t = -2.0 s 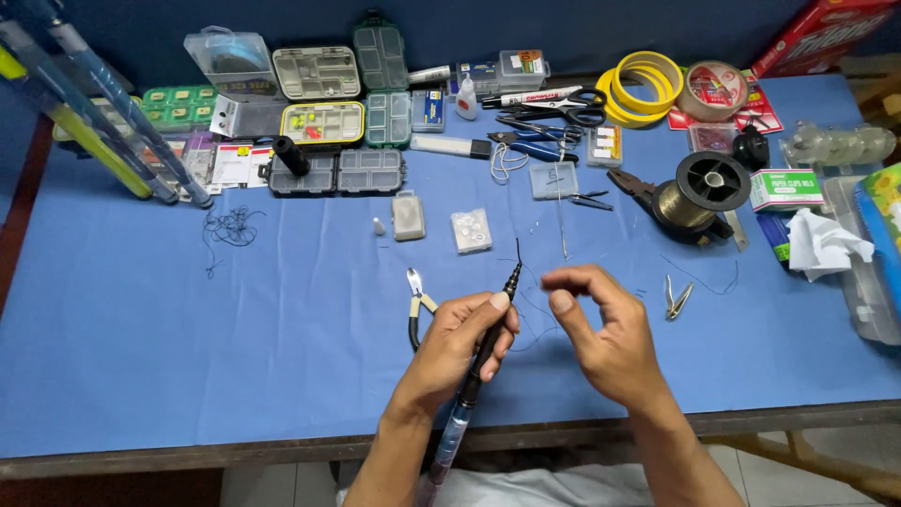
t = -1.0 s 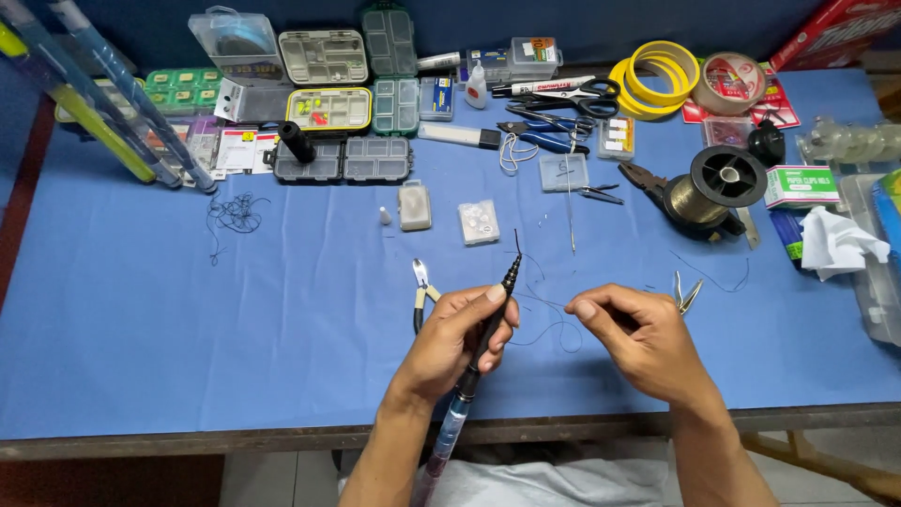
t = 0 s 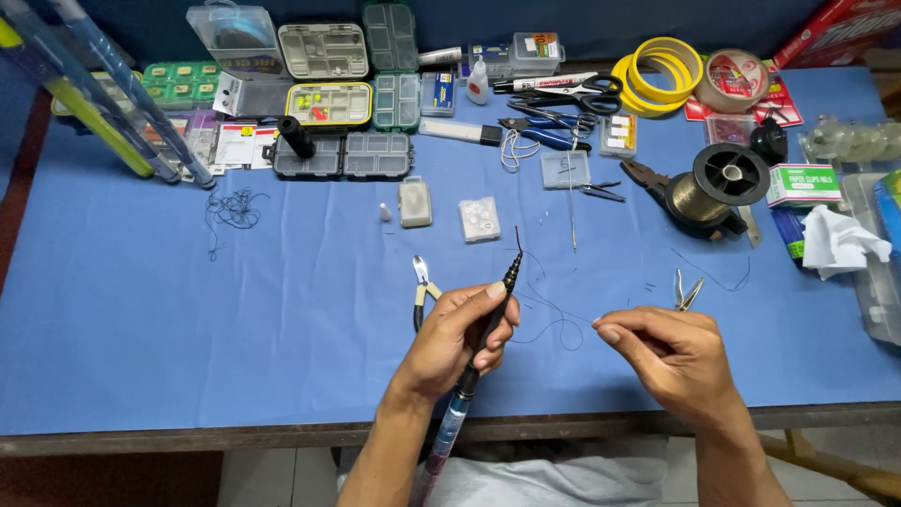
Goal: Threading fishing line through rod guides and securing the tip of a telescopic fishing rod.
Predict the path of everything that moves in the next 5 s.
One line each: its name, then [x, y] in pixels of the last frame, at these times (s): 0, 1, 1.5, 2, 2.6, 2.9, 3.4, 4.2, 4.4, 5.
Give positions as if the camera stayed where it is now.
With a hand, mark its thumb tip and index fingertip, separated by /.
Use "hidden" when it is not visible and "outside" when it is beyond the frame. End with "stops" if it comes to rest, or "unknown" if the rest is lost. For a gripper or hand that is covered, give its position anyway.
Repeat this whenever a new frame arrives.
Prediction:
black and blue telescopic fishing rod: [470, 373] [469, 375] [471, 376] [472, 382] [478, 382] [481, 382] [482, 383] [482, 384] stops
left hand: [501, 285]/[513, 323] [512, 314]/[503, 319] [516, 319]/[501, 319] [519, 320]/[510, 317] [516, 318]/[519, 325] [514, 318]/[524, 330] [514, 317]/[533, 329] [519, 323]/[522, 329] [520, 321]/[534, 336] [530, 329]/[531, 331]

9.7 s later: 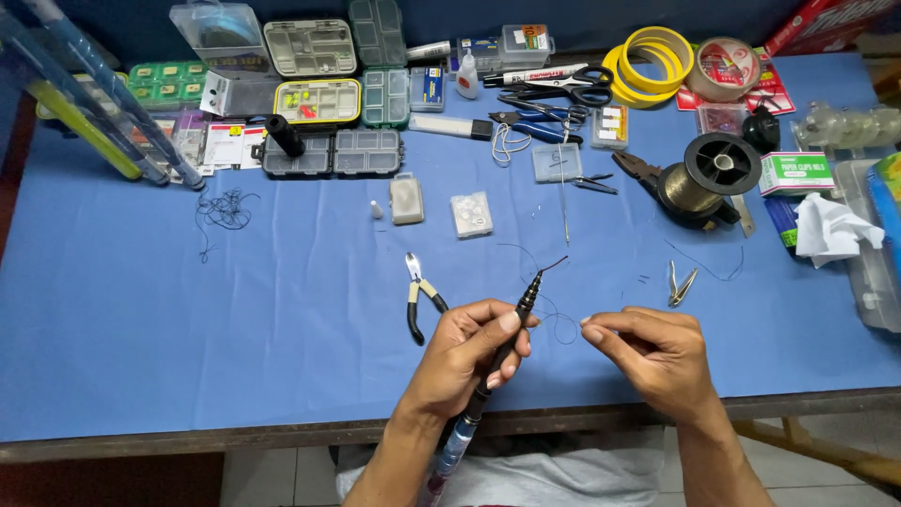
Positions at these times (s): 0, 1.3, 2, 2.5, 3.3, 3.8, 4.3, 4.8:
left hand: [517, 319]/[536, 326] [516, 313]/[525, 314] [513, 310]/[520, 305] [512, 311]/[528, 314] [525, 319]/[512, 304] [521, 318]/[520, 309] [531, 330]/[524, 305] [527, 324]/[516, 288]
right hand: [587, 330]/[585, 331] [582, 321]/[578, 319] [584, 321]/[582, 317] [580, 322]/[578, 319] [582, 320]/[579, 318] [575, 318]/[572, 314] stops

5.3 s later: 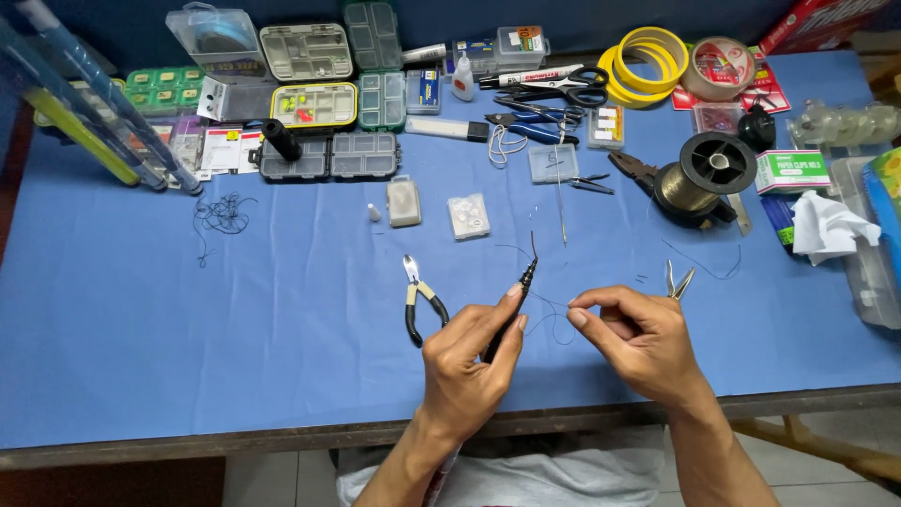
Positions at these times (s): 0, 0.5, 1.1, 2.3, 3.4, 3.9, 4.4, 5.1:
black and blue telescopic fishing rod: [481, 373] [469, 368] [465, 368] [463, 368] [468, 368] stops
thin dark fishing line: [556, 303] [545, 303] [527, 335] [627, 263] [605, 294] [570, 282] [536, 286] [540, 279]
left hand: [519, 317]/[515, 287] [504, 313]/[499, 284] [500, 314]/[494, 284] [497, 314]/[491, 283] [502, 314]/[499, 284] [504, 316]/[501, 284] [509, 316]/[504, 285] [511, 316]/[509, 284]
right hand: [572, 314]/[572, 310] [566, 308]/[552, 311] [542, 333]/[530, 341] [894, 215]/outside [520, 352]/[514, 302] [558, 296]/[611, 220] [538, 289]/[543, 220] [549, 282]/[546, 281]

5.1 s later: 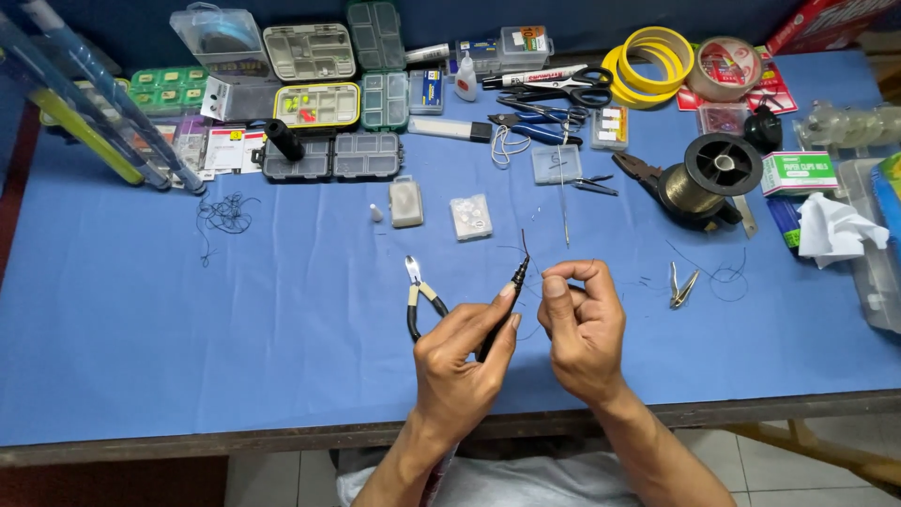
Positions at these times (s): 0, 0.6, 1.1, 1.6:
right hand: [552, 284]/[549, 283] [565, 303]/[562, 258] [574, 308]/[569, 250] [578, 307]/[574, 251]

